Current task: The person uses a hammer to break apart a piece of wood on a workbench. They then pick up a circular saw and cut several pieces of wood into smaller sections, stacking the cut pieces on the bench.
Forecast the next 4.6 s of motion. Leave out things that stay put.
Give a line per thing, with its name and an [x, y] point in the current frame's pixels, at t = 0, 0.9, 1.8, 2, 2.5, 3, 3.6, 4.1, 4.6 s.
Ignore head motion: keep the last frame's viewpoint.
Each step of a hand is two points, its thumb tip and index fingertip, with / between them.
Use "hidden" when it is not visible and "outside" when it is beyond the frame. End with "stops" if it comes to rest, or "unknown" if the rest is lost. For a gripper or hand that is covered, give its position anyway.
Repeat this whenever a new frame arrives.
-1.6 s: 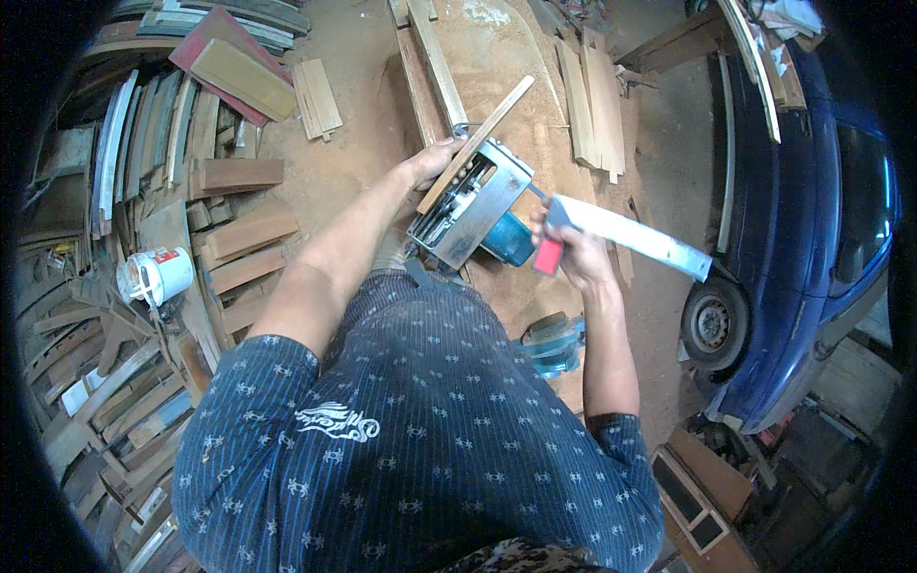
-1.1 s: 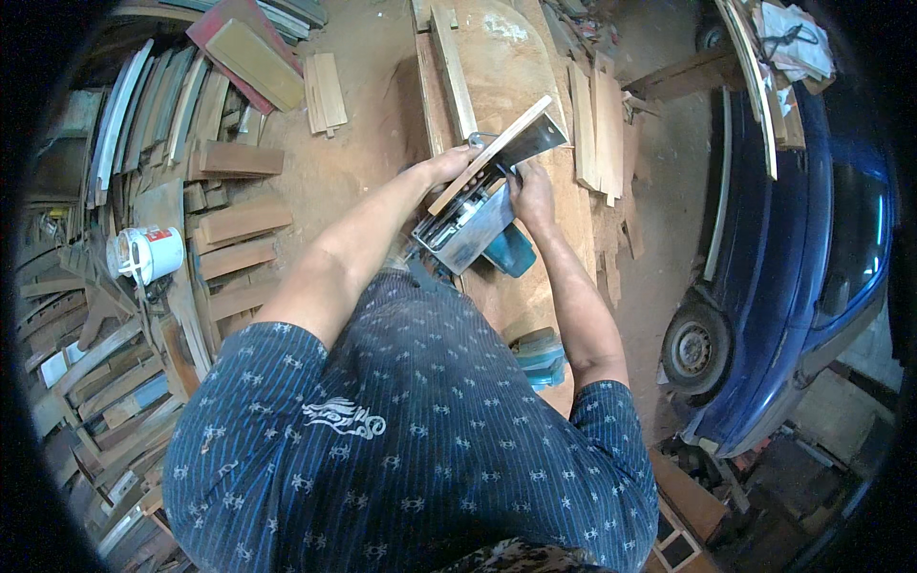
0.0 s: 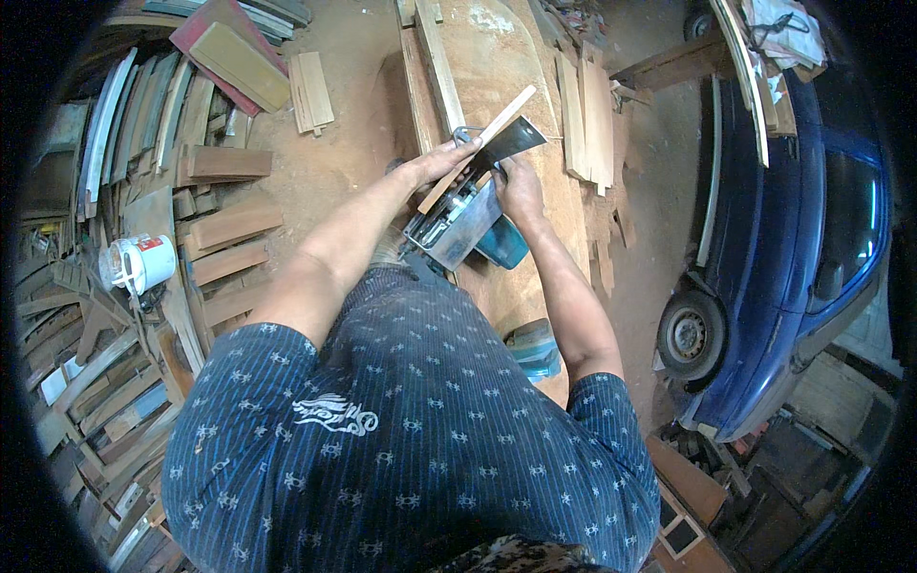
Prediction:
steel try square with red handle: [504, 146] [569, 154] [531, 201] [525, 199] [524, 198] [523, 196] [518, 196] [511, 196] [510, 194]
right hand: [496, 172]/[497, 165] [553, 168]/[553, 156] [532, 217]/[540, 231] stops

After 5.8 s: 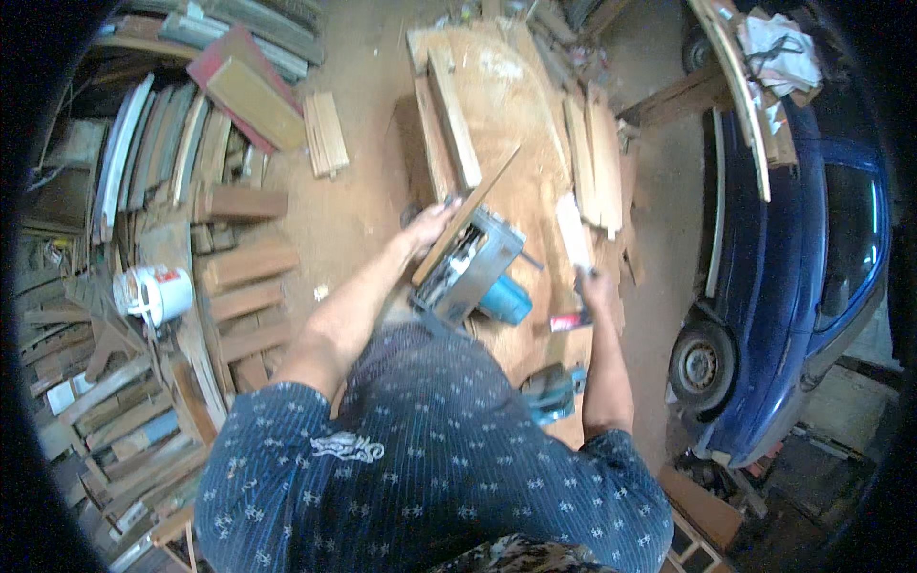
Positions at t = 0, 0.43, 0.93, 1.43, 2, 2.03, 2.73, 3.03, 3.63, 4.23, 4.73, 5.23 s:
teal circular saw with wooden guide fence: [470, 268] [451, 265] [446, 271] [448, 267] [481, 271] [479, 271] [488, 275] [487, 273] [488, 274] [484, 273] [486, 277] [485, 281]
steel try square with red handle: [577, 254] [592, 280] [592, 280] [592, 280] [592, 280] [592, 280] [592, 280] [592, 280] [571, 295] [560, 292] [548, 291] [543, 290]
left hand: [461, 201]/[469, 216] [443, 205]/[449, 216] [433, 216]/[441, 217] [441, 213]/[451, 213] [488, 202]/[495, 219] [487, 202]/[493, 219] [506, 205]/[510, 219] stops
right hand: [576, 264]/[581, 273] [494, 253]/[483, 254] [484, 256]/[481, 242] [489, 254]/[490, 247] [530, 259]/[514, 250] [529, 258]/[514, 249] [539, 257]/[524, 255] [543, 265]/[537, 257] [572, 321]/[584, 314] [575, 313]/[576, 314] [566, 312]/[568, 313] [565, 313]/[566, 315]

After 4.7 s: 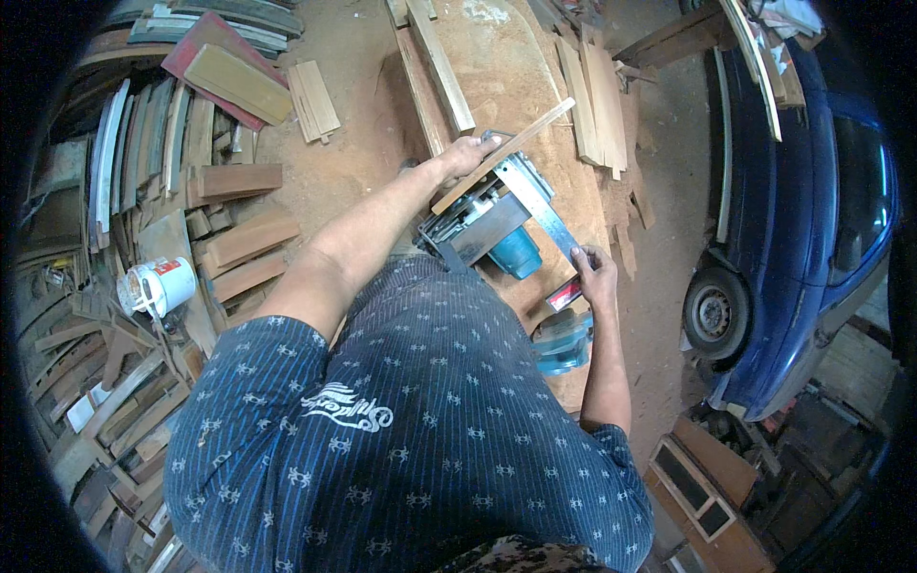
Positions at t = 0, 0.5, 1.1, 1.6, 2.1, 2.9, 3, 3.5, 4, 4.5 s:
teal circular saw with wooden guide fence: [487, 221] [487, 225] [487, 224] [486, 222] [481, 223] [473, 206] [480, 207] [484, 205] [480, 207] [477, 207]
steel try square with red handle: [553, 226] [548, 226] [549, 226] [549, 225] [547, 226] [580, 226] stops
left hand: [497, 141]/[502, 158] [497, 143]/[499, 157] [499, 141]/[502, 160] [496, 142]/[499, 161] [491, 144]/[491, 163] [470, 137]/[480, 154] stops
right hand: [576, 250]/[577, 252] [575, 251]/[576, 253] [575, 253]/[576, 254] [573, 252]/[574, 252] [575, 249]/[577, 249] [534, 192]/[517, 183] stops

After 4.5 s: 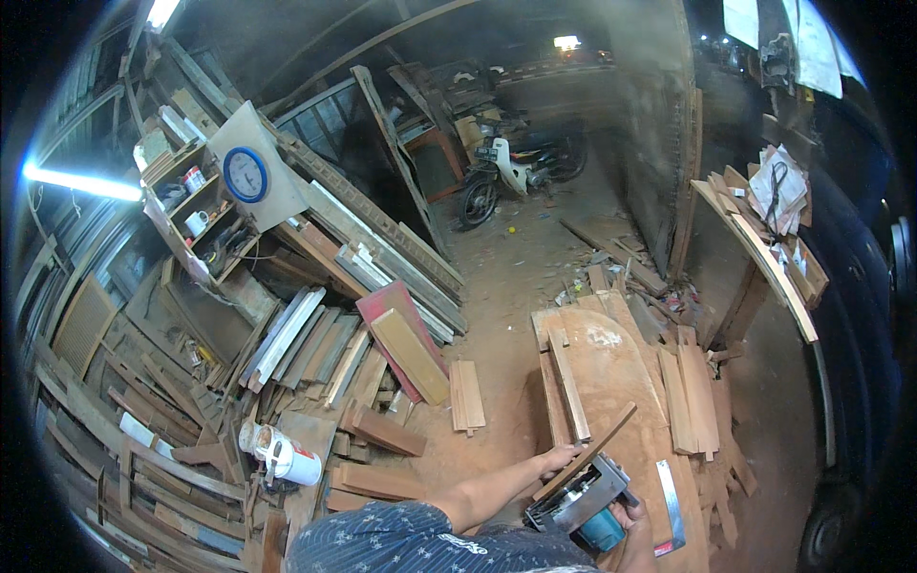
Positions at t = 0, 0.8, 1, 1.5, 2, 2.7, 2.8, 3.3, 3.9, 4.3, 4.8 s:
teal circular saw with wooden guide fence: [583, 500] [571, 500] [565, 500] [565, 499] [568, 497] [564, 496] [571, 494] [534, 503] [487, 515] [468, 516] [453, 497]
left hand: [588, 448]/[596, 458] [573, 445]/[581, 451] [565, 443]/[573, 455] [578, 439]/[585, 451] [579, 439]/[585, 452] [575, 533]/[563, 540] [586, 530]/[567, 544] [529, 512]/[543, 526] [475, 529]/[482, 539] [446, 534]/[457, 540] [420, 515]/[438, 524]
right hand: [628, 486]/[615, 482] [615, 479]/[601, 480] [605, 476]/[591, 479] [606, 479]/[590, 476] [601, 477]/[586, 473] [614, 471]/[595, 469] [615, 475]/[597, 473] [529, 485]/[528, 489] [488, 501]/[483, 509] outside outside

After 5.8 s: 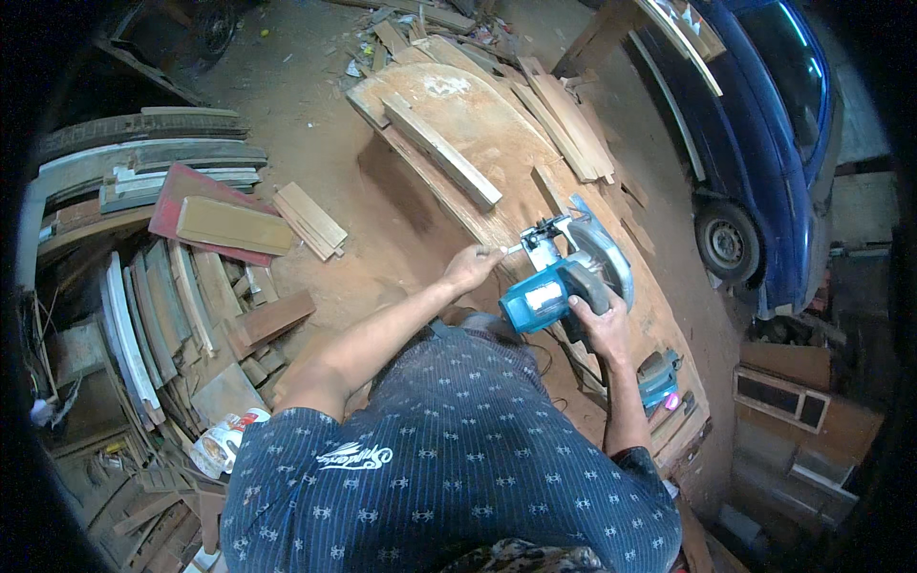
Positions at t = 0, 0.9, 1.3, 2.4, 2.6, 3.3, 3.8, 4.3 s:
teal circular saw with wooden guide fence: [566, 272] [522, 254] [515, 251] [507, 239] [505, 237] [495, 228] [485, 220] [475, 210]
left hand: [508, 251]/[490, 257] [498, 231]/[488, 230] [488, 233]/[480, 230] [480, 222]/[471, 222] [479, 220]/[471, 221] [467, 211]/[458, 213] [457, 203]/[451, 207] [449, 196]/[442, 201]
right hand: [571, 302]/[578, 285] [533, 292]/[538, 274] [523, 283]/[530, 266] [513, 261]/[522, 255] [512, 260]/[520, 253] [503, 256]/[509, 245] [496, 253]/[501, 239] [484, 239]/[489, 228]

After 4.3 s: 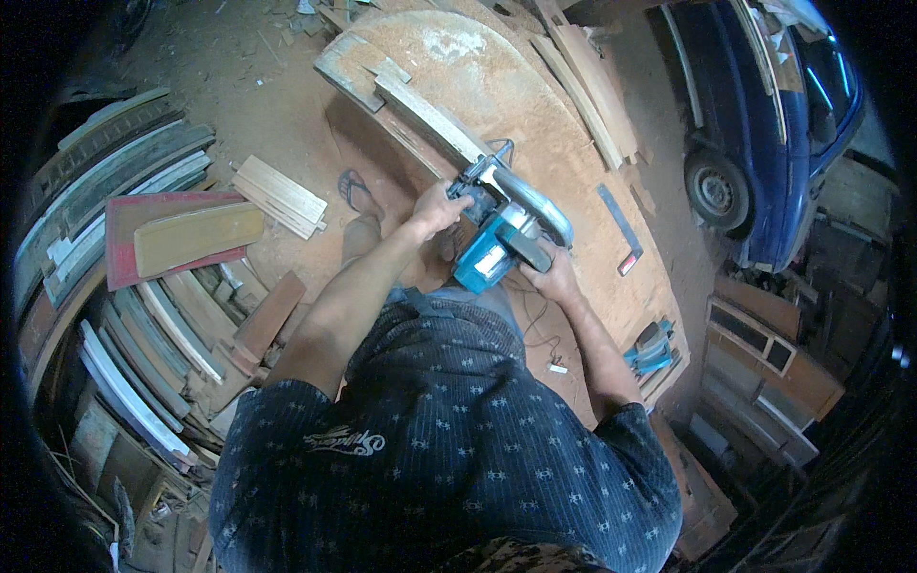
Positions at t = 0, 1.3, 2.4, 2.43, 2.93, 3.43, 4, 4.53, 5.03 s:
teal circular saw with wooden guide fence: [506, 223] [469, 201] [438, 169] [437, 167] [420, 151] [408, 138] [390, 126] [377, 114] [362, 99]
left hand: [472, 201]/[460, 201] [436, 177]/[423, 178] [408, 150]/[395, 151] [407, 149]/[394, 150] [390, 133]/[382, 137] [378, 122]/[371, 127] [362, 112]/[358, 116] [349, 100]/[347, 101] [331, 84]/[332, 87]
right hand: [521, 266]/[525, 249] [483, 246]/[487, 227] [449, 211]/[454, 200] [448, 210]/[453, 199] [430, 195]/[438, 185] [413, 180]/[421, 167] [389, 158]/[402, 149] [369, 142]/[386, 133] [347, 121]/[362, 108]

